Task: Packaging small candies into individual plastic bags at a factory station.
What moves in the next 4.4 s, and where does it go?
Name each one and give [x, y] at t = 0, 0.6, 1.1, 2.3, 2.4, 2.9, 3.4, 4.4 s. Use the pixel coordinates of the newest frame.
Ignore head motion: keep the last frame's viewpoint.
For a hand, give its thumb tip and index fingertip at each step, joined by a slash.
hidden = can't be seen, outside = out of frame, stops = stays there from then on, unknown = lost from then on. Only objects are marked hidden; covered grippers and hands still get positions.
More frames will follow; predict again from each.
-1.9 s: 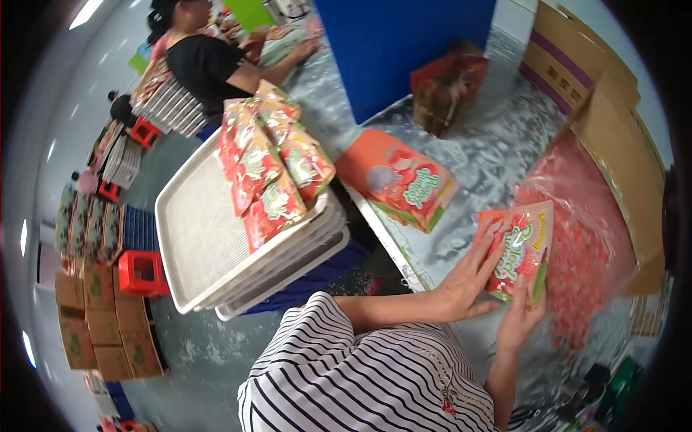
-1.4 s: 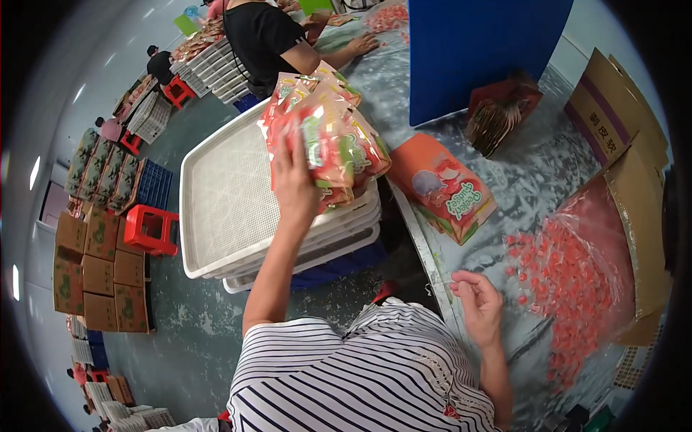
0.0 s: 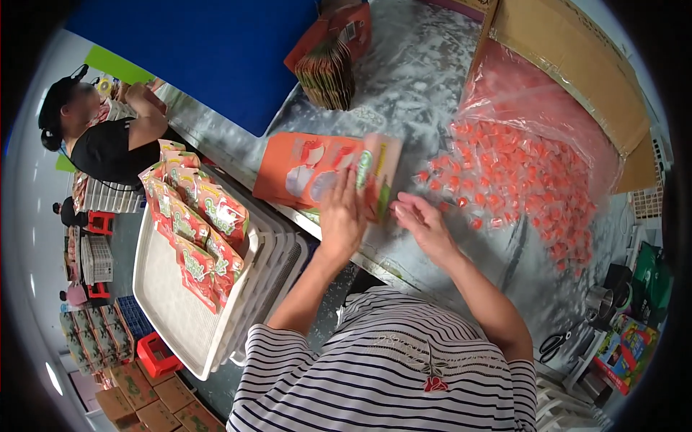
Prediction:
red Peeled Fudge pouch: [351, 176] [416, 255] [418, 269] [426, 266] [422, 266] [416, 277] [415, 274] [424, 277]
handful of wrapped red candies: hidden hidden hidden hidden hidden [491, 214] [485, 248] [480, 264]
left hand: [361, 195]/[351, 172] [427, 284]/[460, 257] [418, 285]/[446, 273] [413, 300]/[424, 293] [411, 300]/[420, 293] [421, 288]/[428, 281] [416, 274]/[422, 264] [426, 272]/[431, 262]
right hand: [399, 209]/[395, 202] [441, 270]/[440, 270] [422, 290]/[428, 288] [449, 267]/[447, 260] [448, 269]/[445, 262] [466, 233]/[474, 214] [504, 255]/[509, 242] [471, 267]/[479, 251]

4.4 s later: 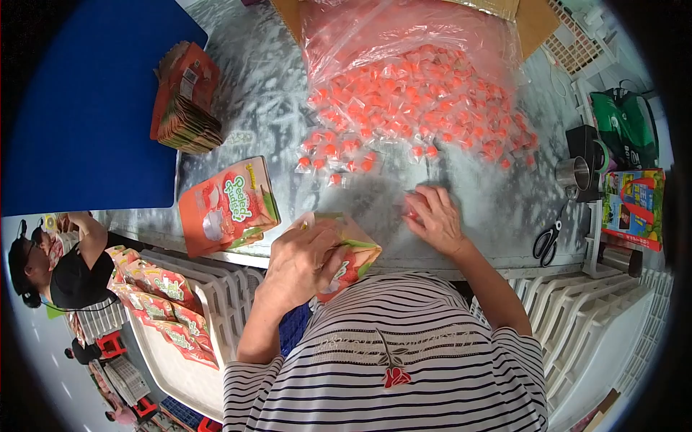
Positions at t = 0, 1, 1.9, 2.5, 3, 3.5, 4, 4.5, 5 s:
red Peeled Fudge pouch: [341, 257] [354, 235] [353, 234] [332, 253] [333, 254] [333, 255] [333, 255] [340, 252] [348, 235]
handful of wrapped red candies: [416, 210] [400, 221] hidden hidden hidden hidden hidden hidden hidden
handful of wrapped red candies: hidden hidden hidden hidden [382, 192] [391, 197] [377, 202] [379, 208] [403, 200]
left hand: [340, 251]/[337, 241] [381, 257]/[381, 247] [384, 257]/[381, 247] [338, 270]/[331, 260] [340, 270]/[333, 259] [333, 272]/[326, 262] [336, 273]/[329, 263] [341, 269]/[334, 259] [364, 248]/[360, 238]
right hand: [410, 217]/[408, 198] [393, 234]/[389, 215] [402, 229]/[398, 217] [395, 190]/[393, 171] [378, 195]/[372, 178] [398, 164]/[390, 161] [378, 203]/[367, 178] [371, 220]/[364, 194] [399, 175]/[393, 167]

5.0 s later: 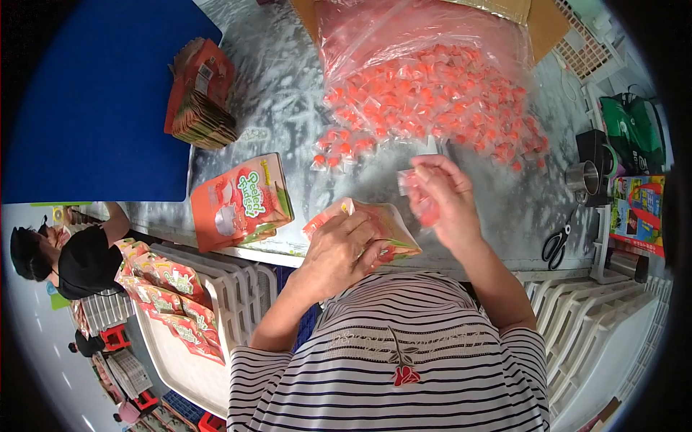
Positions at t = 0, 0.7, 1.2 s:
red Peeled Fudge pouch: [365, 231] [346, 233] [367, 232]
left hand: [381, 245]/[377, 234] [391, 253]/[388, 245] [389, 254]/[384, 249]
right hand: [418, 175]/[412, 166] [388, 218]/[374, 188] [402, 204]/[397, 165]

